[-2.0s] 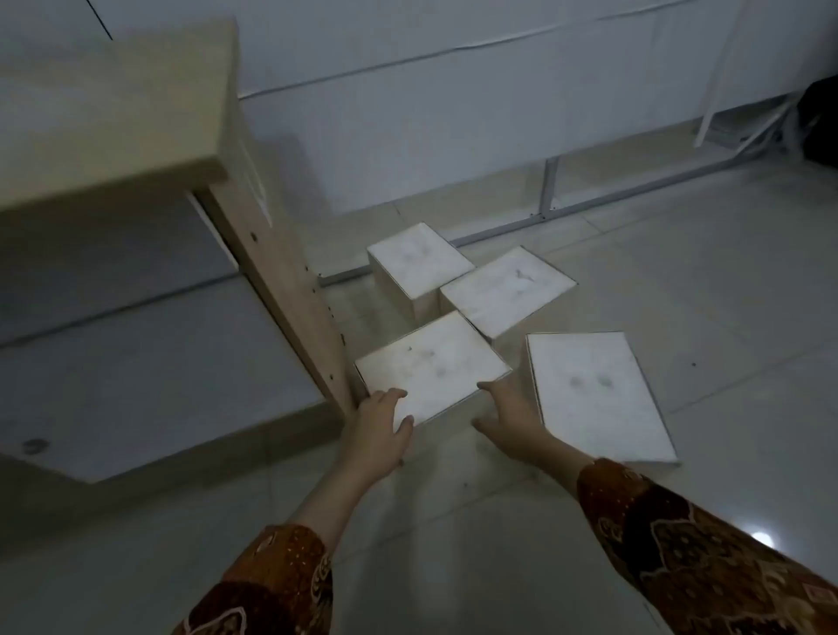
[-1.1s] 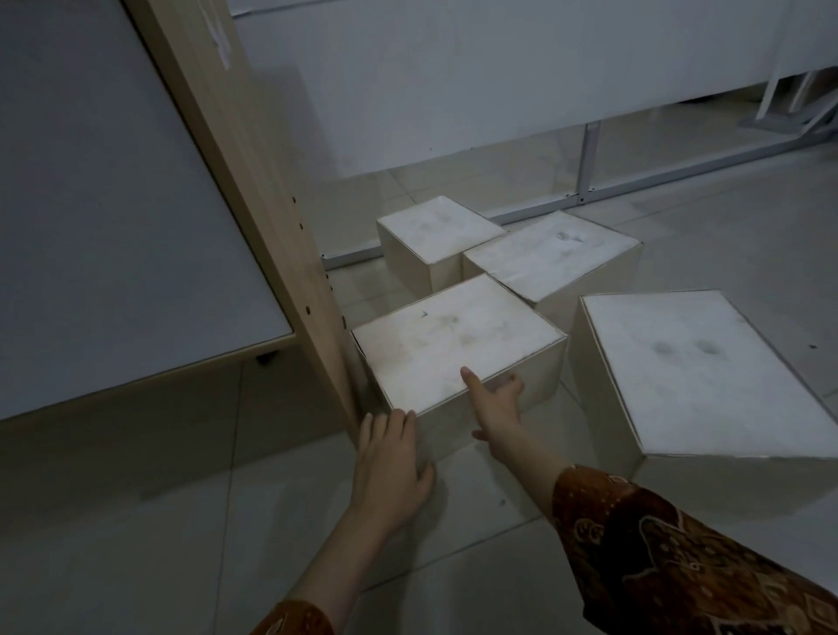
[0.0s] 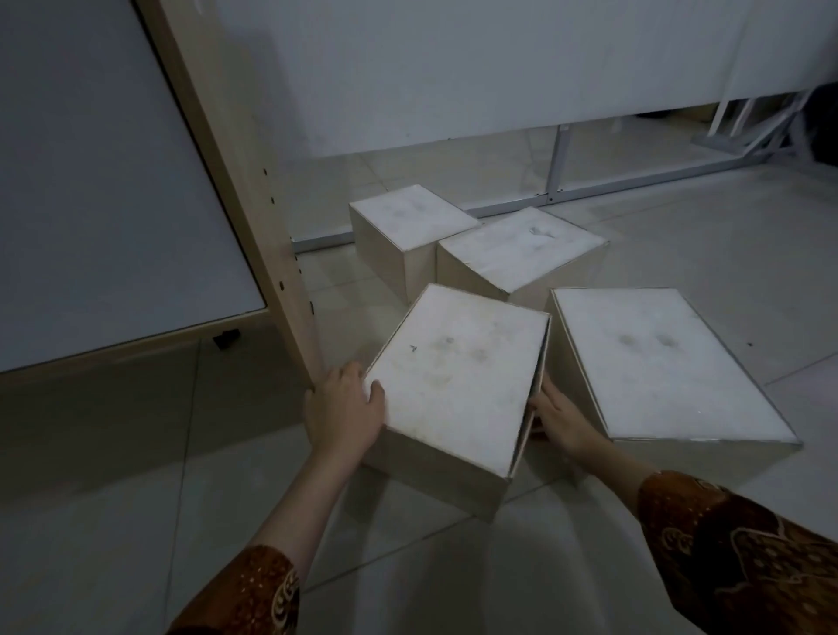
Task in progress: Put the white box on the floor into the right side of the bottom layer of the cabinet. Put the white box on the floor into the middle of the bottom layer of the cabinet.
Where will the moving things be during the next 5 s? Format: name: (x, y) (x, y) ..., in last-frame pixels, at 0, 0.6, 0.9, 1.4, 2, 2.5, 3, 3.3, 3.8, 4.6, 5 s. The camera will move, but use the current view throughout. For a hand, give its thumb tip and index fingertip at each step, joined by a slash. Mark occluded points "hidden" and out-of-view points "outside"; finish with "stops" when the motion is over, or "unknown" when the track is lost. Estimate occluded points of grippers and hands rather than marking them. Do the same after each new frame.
white cardboard box: (454, 386) (467, 440) (463, 507) outside (250, 534) (233, 533) (230, 426) (230, 396) (226, 388) (223, 402) (223, 402)
white cardboard box: (659, 373) (659, 373) (659, 373) (659, 373) (659, 373) (659, 373) (659, 373) (659, 373) (659, 373) (622, 373) (611, 384)
left hand: (373, 378)/(359, 372) (422, 422)/(410, 416) (403, 490)/(396, 476) outside (158, 545)/(149, 526) outside/(190, 581) (218, 511)/(189, 437) (221, 463)/(190, 408) (209, 468)/(180, 419) (592, 389)/(559, 371) (623, 388)/(590, 379)
right hand: (525, 389)/(522, 360) (520, 416)/(514, 407) (533, 476)/(524, 448) (360, 616)/(361, 545) (304, 498)/(317, 448) outside/(268, 577) (276, 491)/(228, 449) (282, 455)/(233, 412) (282, 472)/(250, 428) (706, 385)/(738, 373) (705, 372)/(746, 390)

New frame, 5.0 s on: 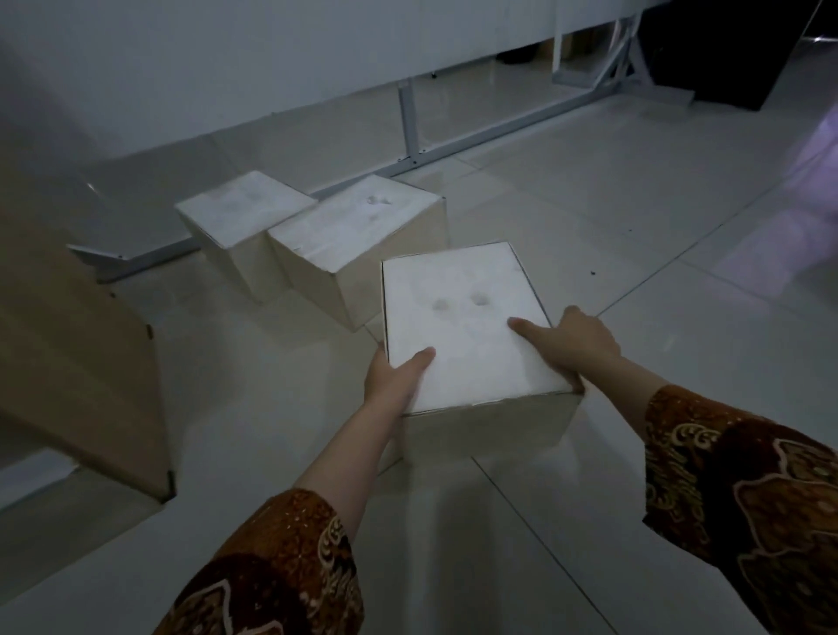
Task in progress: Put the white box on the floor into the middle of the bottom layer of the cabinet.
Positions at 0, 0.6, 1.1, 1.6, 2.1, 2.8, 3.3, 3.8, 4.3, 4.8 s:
white cardboard box: (471, 340) (383, 368) (261, 498) outside outside outside outside outside outside outside
left hand: (432, 351)/(411, 347) (283, 411)/(284, 386) outside/(38, 611) outside outside outside outside outside outside outside
right hand: (512, 315)/(562, 323) (416, 349)/(434, 364) (252, 535)/(296, 504) outside outside outside outside outside outside outside

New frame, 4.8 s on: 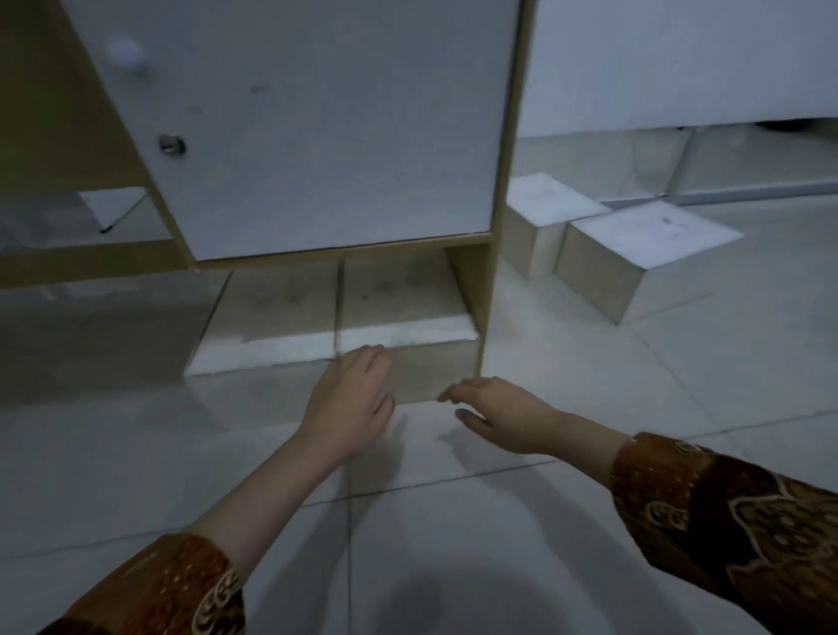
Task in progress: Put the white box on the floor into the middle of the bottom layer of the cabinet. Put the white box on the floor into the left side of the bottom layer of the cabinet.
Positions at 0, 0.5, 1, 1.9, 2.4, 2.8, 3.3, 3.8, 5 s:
white cardboard box with scuffed lid: (644, 253) (644, 253) (622, 263) (578, 367) (584, 374) (587, 389) (569, 414) (385, 410) (65, 476)
left hand: (390, 391)/(395, 350) (569, 310)/(569, 281) (603, 292)/(600, 271) (556, 333)/(551, 316) (540, 341)/(550, 355) (534, 361)/(533, 367) (485, 409)/(488, 411) (232, 441)/(253, 444) outside
right hand: (458, 408)/(441, 397) (614, 296)/(613, 274) (644, 287)/(636, 277) (676, 314)/(685, 295) (709, 327)/(712, 349) (720, 347)/(716, 366) (742, 384)/(733, 387) (510, 377)/(511, 381) (120, 428)/(147, 405)

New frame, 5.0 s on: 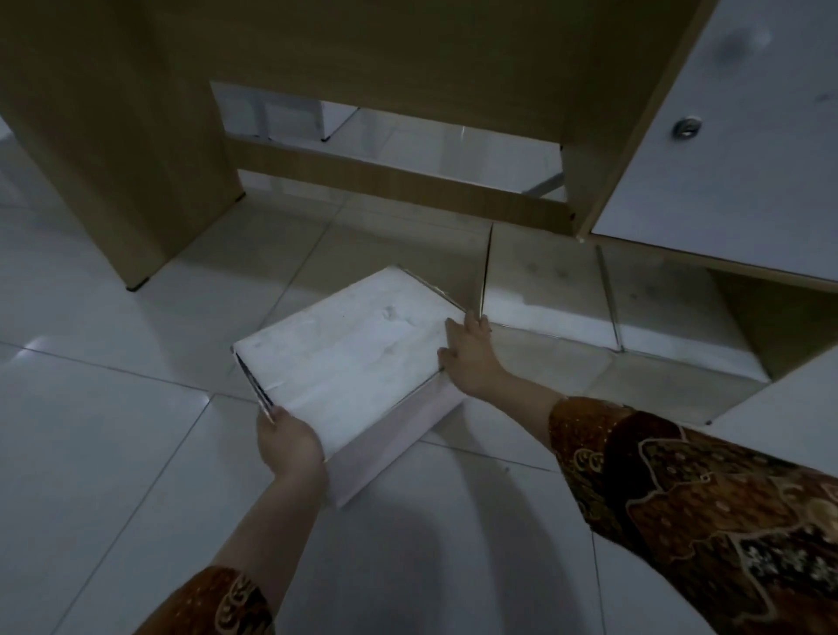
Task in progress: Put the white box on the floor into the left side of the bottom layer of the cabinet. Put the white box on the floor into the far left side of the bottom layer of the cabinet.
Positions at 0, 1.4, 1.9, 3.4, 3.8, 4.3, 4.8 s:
white cardboard box with scuffed lid: (360, 367) (358, 352) (377, 340) (421, 273) (410, 276) stops
left hand: (272, 412)/(280, 410) (351, 402)/(345, 376) (354, 374)/(333, 353) (412, 330)/(397, 287) (576, 384)/(566, 344) outside outside
right hand: (442, 351)/(451, 335) (538, 370)/(530, 312) (378, 408)/(381, 354) (455, 358)/(442, 310) (614, 392)/(603, 338) outside outside

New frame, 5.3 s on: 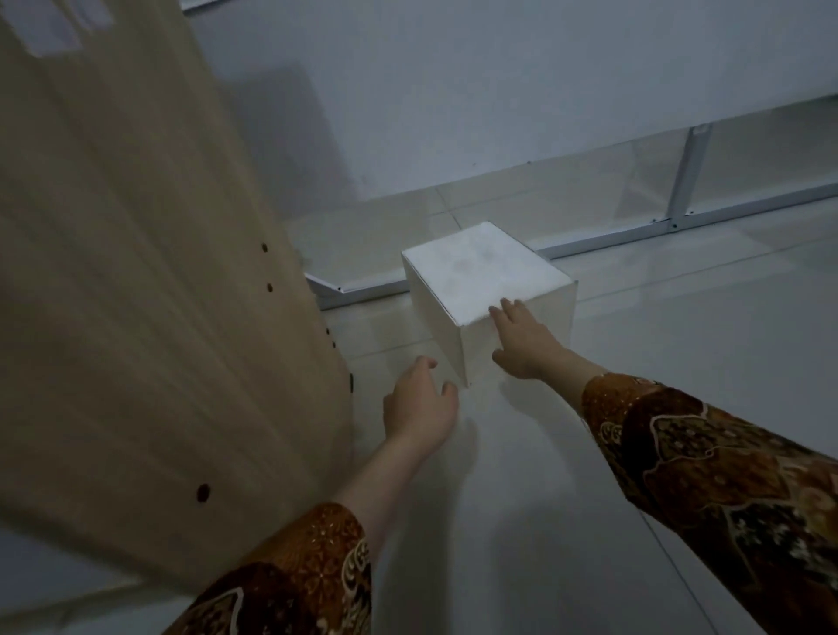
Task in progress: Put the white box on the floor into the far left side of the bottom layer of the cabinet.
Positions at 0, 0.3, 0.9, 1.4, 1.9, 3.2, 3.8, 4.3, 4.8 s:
white cardboard box: (487, 291) (484, 292) (492, 296) (505, 338) (528, 395) outside hidden hidden hidden
left hand: (445, 380)/(432, 360) (443, 365)/(434, 356) (451, 327)/(457, 321) (436, 372)/(443, 359) (467, 379)/(461, 392) outside unknown
right hand: (495, 351)/(496, 304) (507, 342)/(498, 326) (495, 341)/(500, 330) (572, 321)/(599, 342) (564, 363)/(585, 373) outside unknown

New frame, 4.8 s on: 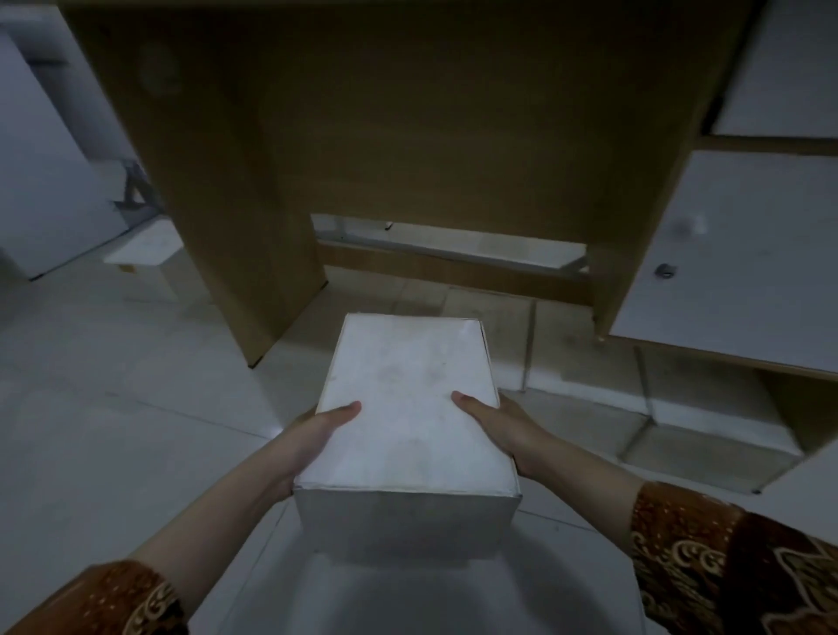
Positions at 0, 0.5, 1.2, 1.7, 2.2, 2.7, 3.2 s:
white cardboard box: (409, 422) (332, 385) (340, 393) (357, 365) (375, 334) stops
left hand: (360, 403)/(366, 410) (298, 379)/(298, 378) (342, 439)/(333, 422) (350, 415)/(350, 382) (372, 369)/(372, 341) (380, 383)/(374, 337) (420, 392)/(417, 352)
right hand: (451, 389)/(455, 387) (368, 373)/(385, 372) (354, 449)/(364, 409) (370, 419)/(371, 380) (392, 376)/(391, 344) (424, 400)/(418, 354) (525, 418)/(540, 373)

